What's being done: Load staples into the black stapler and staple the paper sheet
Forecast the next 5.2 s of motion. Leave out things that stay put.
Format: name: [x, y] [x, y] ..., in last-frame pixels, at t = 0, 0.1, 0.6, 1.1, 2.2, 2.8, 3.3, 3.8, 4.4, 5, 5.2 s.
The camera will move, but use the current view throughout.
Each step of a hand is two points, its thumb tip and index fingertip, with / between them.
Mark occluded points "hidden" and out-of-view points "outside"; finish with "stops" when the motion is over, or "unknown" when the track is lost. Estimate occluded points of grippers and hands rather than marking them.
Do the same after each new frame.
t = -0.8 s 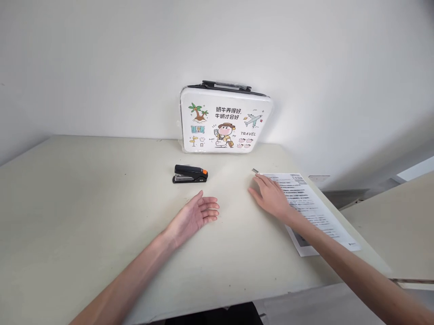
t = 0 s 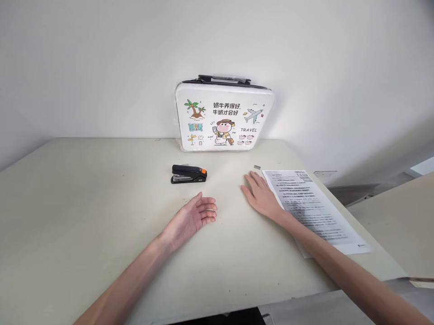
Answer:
black stapler with orange button: [189, 174] [189, 174] [189, 174] [189, 174] [189, 174] [189, 174] [189, 174] [189, 174] [189, 174] [198, 175] [223, 180]
printed paper sheets: [311, 209] [311, 209] [303, 208] [256, 263] [160, 247] [158, 248] [159, 243] stops
left hand: [203, 193]/[215, 203] [204, 193]/[215, 204] [207, 196]/[215, 205] [246, 250]/[246, 222] [180, 208]/[178, 192] [176, 199]/[176, 191] [151, 175]/[151, 176] [152, 176]/[152, 179] stops
right hand: [243, 186]/[245, 176] [244, 194]/[244, 181] [310, 215]/[306, 200] [295, 281]/[277, 251] [289, 244]/[277, 236] [286, 240]/[275, 236] [245, 200]/[242, 204] [222, 177]/[220, 179] [218, 182]/[218, 176] [211, 180]/[210, 175] [233, 185]/[233, 181]

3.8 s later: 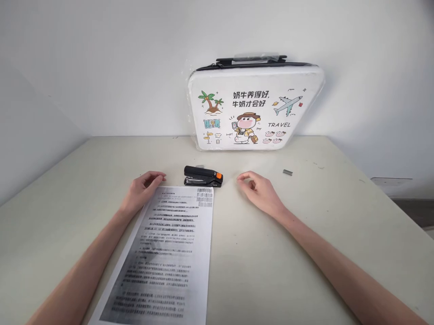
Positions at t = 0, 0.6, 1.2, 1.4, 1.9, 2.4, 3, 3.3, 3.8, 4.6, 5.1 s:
black stapler with orange button: [203, 177] [203, 177] [212, 179] [241, 187] [281, 217] [287, 217] [291, 217] [289, 215] stops
silver staple strip: hidden hidden hidden [201, 165] [201, 165] [201, 165] [201, 165] [201, 165] [201, 165] [199, 164] [247, 210]
left hand: [163, 177]/[164, 179] [162, 178]/[165, 180] [162, 179]/[165, 181] [162, 179]/[164, 182] [163, 178]/[165, 180] [167, 177]/[168, 177] [262, 220]/[262, 218] [267, 222]/[258, 218] [244, 221]/[241, 216] [203, 163]/[199, 164] [250, 215]/[251, 213]
right hand: [240, 183]/[238, 185] [234, 190]/[235, 182] [226, 186]/[227, 179] [254, 196]/[254, 189] [303, 221]/[293, 213] [312, 204]/[300, 216] [318, 202]/[302, 214] [295, 222]/[291, 211] [294, 223]/[295, 216] stops

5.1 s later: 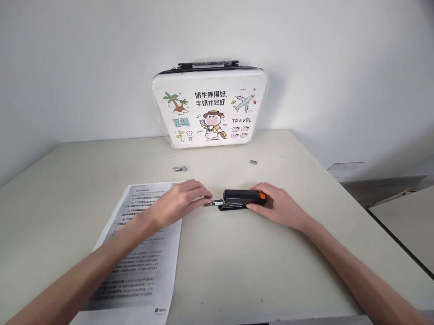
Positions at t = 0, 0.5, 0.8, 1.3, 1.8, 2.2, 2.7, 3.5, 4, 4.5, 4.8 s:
printed paper sheets: [136, 250] [136, 250] [136, 250] [136, 250] [136, 250] [136, 250] [136, 250] [136, 250] [133, 250] [156, 262] [184, 266]
left hand: [209, 201]/[212, 201] [211, 204]/[213, 203] [211, 203]/[213, 204] [211, 204]/[213, 203] [209, 203]/[213, 203] [210, 204]/[213, 203] [202, 210]/[206, 206] [229, 209]/[222, 202] [167, 182]/[166, 183] [173, 192]/[168, 191] [192, 198]/[188, 194]

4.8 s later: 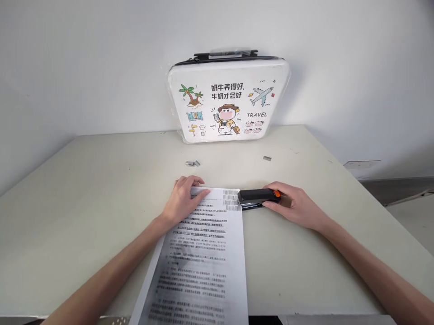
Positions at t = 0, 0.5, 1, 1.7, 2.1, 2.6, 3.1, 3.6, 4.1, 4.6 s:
black stapler with orange button: [258, 198] [257, 197] [256, 198] [243, 200] [241, 202] [240, 202] [242, 200] [241, 201] stops
printed paper sheets: [200, 255] [206, 251] [213, 246] [211, 254] [211, 253] [211, 254] [212, 253] stops
left hand: [207, 190]/[203, 186] [218, 204]/[221, 199] [232, 234]/[243, 214] stops
right hand: [265, 202]/[264, 198] [264, 202]/[263, 198] [270, 194]/[261, 184] [230, 185]/[227, 180] [230, 187]/[227, 183] [230, 186]/[228, 183] [231, 184]/[229, 183] [229, 185]/[227, 184] stops

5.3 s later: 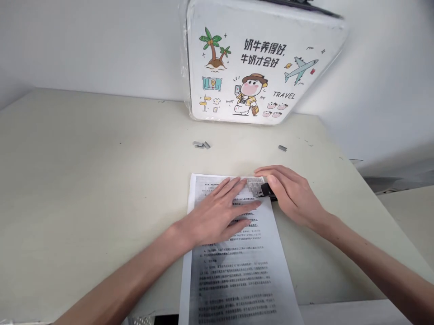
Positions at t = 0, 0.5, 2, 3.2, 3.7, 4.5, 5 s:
black stapler with orange button: [269, 190] [289, 182] [321, 172] [252, 176] [250, 175] [249, 187] [252, 184]
printed paper sheets: [235, 248] [225, 243] [341, 207] [338, 209] stops
left hand: [250, 222]/[260, 204] [240, 216]/[254, 197] [319, 212]/[326, 196] [213, 155]/[211, 167] [200, 151]/[203, 161] [205, 164]/[221, 164] [224, 172]/[233, 171]
right hand: [270, 178]/[256, 179] [283, 186]/[286, 179] [324, 177]/[320, 169] [278, 161]/[263, 163] [259, 176]/[253, 169] [254, 197]/[249, 201] [257, 194]/[251, 196]

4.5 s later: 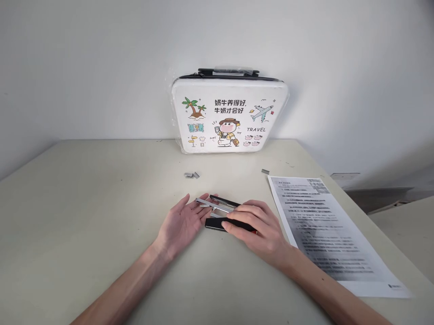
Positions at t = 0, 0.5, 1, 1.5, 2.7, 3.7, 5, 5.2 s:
black stapler with orange button: [227, 215] [229, 212] [235, 204] [234, 205] [235, 185] [190, 169] stops
silver staple strip: hidden hidden [199, 211] hidden [195, 205] [196, 206] [256, 172] [257, 172]
left hand: [193, 195]/[209, 194] [207, 202]/[217, 200] [201, 200]/[206, 194] [217, 217]/[220, 198] [193, 201]/[202, 195] [194, 200]/[202, 205] [202, 200]/[212, 205] [202, 200]/[212, 207]
right hand: [233, 224]/[225, 228] [236, 221]/[227, 224] [249, 210]/[235, 213] [248, 211]/[234, 214] [233, 190]/[238, 181] [194, 170]/[196, 162] [259, 175]/[257, 177] [260, 173]/[258, 175]

